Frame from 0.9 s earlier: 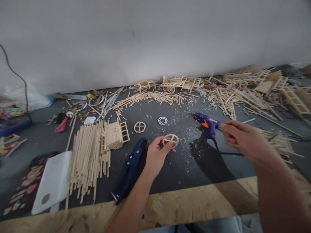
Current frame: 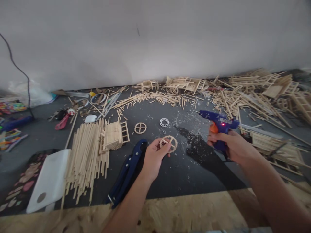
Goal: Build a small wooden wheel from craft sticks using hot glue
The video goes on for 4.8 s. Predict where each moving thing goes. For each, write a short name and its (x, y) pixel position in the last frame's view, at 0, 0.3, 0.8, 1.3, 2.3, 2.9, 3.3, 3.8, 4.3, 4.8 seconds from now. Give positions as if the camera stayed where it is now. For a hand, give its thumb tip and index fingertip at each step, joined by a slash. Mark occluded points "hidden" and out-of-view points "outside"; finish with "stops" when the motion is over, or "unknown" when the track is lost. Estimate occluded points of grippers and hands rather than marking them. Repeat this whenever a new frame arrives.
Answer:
wooden wheel with cross spokes: (169, 144) (167, 143) (167, 140) (167, 141) (164, 140) (176, 147) (176, 148) (175, 148) (178, 149) (178, 152)
blue hot glue gun: (220, 123) (210, 134) (200, 143) (200, 143) (204, 139) (197, 137) (196, 137) (196, 138) (199, 137) (197, 140)
left hand: (171, 143)/(169, 144) (169, 142)/(169, 141) (169, 139)/(169, 139) (169, 140)/(169, 139) (166, 138)/(167, 138) (181, 147)/(181, 145) (182, 146)/(182, 147) (182, 146)/(181, 147) (183, 147)/(180, 148) (184, 151)/(181, 148)
right hand: (209, 134)/(211, 134) (198, 142)/(198, 141) (189, 149)/(196, 159) (190, 150)/(196, 162) (192, 146)/(198, 156) (184, 146)/(187, 146) (184, 147)/(187, 148) (185, 148)/(186, 148) (184, 147)/(187, 147) (183, 150)/(185, 151)

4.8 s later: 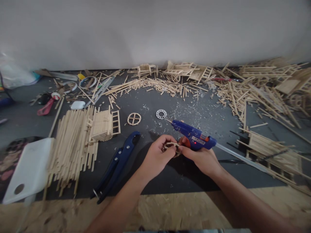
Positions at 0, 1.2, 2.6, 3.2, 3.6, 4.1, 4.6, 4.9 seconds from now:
wooden wheel with cross spokes: (172, 149) (171, 148) (171, 148) (173, 145) (178, 144) (177, 144) (168, 137) (167, 136)
blue hot glue gun: (195, 137) (194, 138) (195, 136) (197, 133) (203, 130) (202, 135) (207, 133) (202, 137)
left hand: (179, 148)/(176, 144) (177, 148)/(175, 146) (177, 145)/(176, 143) (178, 144)/(175, 137) (175, 139)/(174, 135) (184, 153)/(175, 134) (174, 146)/(165, 128) (170, 146)/(162, 129)
right hand: (178, 146)/(180, 147) (177, 146)/(180, 147) (179, 145)/(180, 145) (180, 141)/(182, 141) (185, 136)/(188, 136) (182, 142)/(184, 140) (189, 139)/(190, 142) (187, 143)/(189, 148)

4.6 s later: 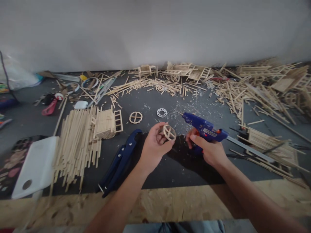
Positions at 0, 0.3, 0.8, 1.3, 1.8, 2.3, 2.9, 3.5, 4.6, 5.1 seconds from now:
wooden wheel with cross spokes: (169, 133) (168, 132) (168, 133) (168, 133) (165, 131) (164, 131) (164, 132) (164, 131) (174, 139) (177, 140)
blue hot glue gun: (206, 129) (201, 132) (198, 134) (197, 135) (201, 132) (199, 135) (198, 137) (198, 136) (203, 128) (199, 128)
left hand: (175, 141)/(166, 125) (171, 141)/(163, 126) (172, 141)/(164, 126) (171, 141)/(164, 126) (167, 137)/(157, 122) (168, 139)/(159, 125) (169, 141)/(161, 124) (169, 141)/(161, 124) (178, 149)/(171, 126) (177, 150)/(178, 131)
right hand: (189, 135)/(190, 138) (187, 139)/(189, 144) (185, 141)/(191, 151) (185, 142)/(193, 152) (188, 138)/(191, 144) (187, 143)/(192, 150) (186, 145)/(192, 153) (186, 145)/(191, 152) (188, 138)/(192, 135) (184, 139)/(188, 136)

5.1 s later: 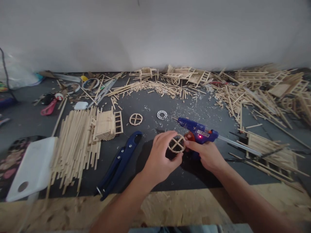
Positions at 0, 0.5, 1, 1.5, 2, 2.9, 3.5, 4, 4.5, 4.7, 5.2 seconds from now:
wooden wheel with cross spokes: (177, 143) (176, 139) (162, 132) (162, 133) (162, 132) (164, 133) (168, 138) (170, 139) (174, 138) (175, 140) (173, 141)
blue hot glue gun: (199, 131) (200, 130) (198, 139) (196, 140) (197, 140) (200, 130) (204, 129) (197, 130) stops
left hand: (177, 152)/(179, 134) (178, 149)/(171, 130) (166, 139)/(157, 124) (167, 140)/(159, 125) (167, 139)/(158, 125) (169, 142)/(156, 127) (177, 150)/(161, 131) (178, 152)/(161, 133) (173, 140)/(170, 134) (172, 138)/(171, 136) (171, 139)/(172, 138)
right hand: (184, 141)/(188, 139) (187, 138)/(189, 137) (184, 146)/(190, 155) (183, 147)/(191, 161) (184, 147)/(191, 161) (206, 127)/(198, 137) (224, 125)/(233, 141) (175, 145)/(175, 146) (179, 138)/(177, 135) (179, 139)/(176, 136) (176, 141)/(174, 137)

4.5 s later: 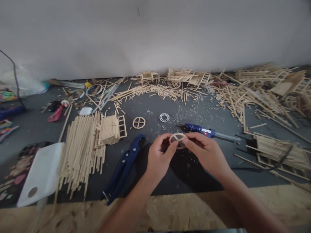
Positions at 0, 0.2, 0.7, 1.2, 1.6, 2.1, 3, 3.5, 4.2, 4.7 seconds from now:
wooden wheel with cross spokes: (178, 140) (178, 142) (177, 143) (177, 146) (177, 147) (178, 145) (184, 145) (182, 146) (182, 145) (181, 143)
left hand: (177, 143)/(174, 137) (176, 140)/(175, 139) (175, 141)/(175, 141) (177, 144)/(176, 144) (177, 144)/(176, 144) (167, 138)/(174, 142) (172, 138)/(169, 142) (169, 137)/(172, 139) (169, 138)/(167, 141) (163, 139)/(165, 137)
right hand: (183, 140)/(180, 138) (183, 141)/(179, 138) (180, 144)/(177, 139) (177, 149)/(177, 149) (176, 148)/(177, 150) (178, 147)/(177, 147) (183, 148)/(183, 147) (181, 149)/(181, 148) (183, 146)/(182, 146) (180, 146)/(181, 145)

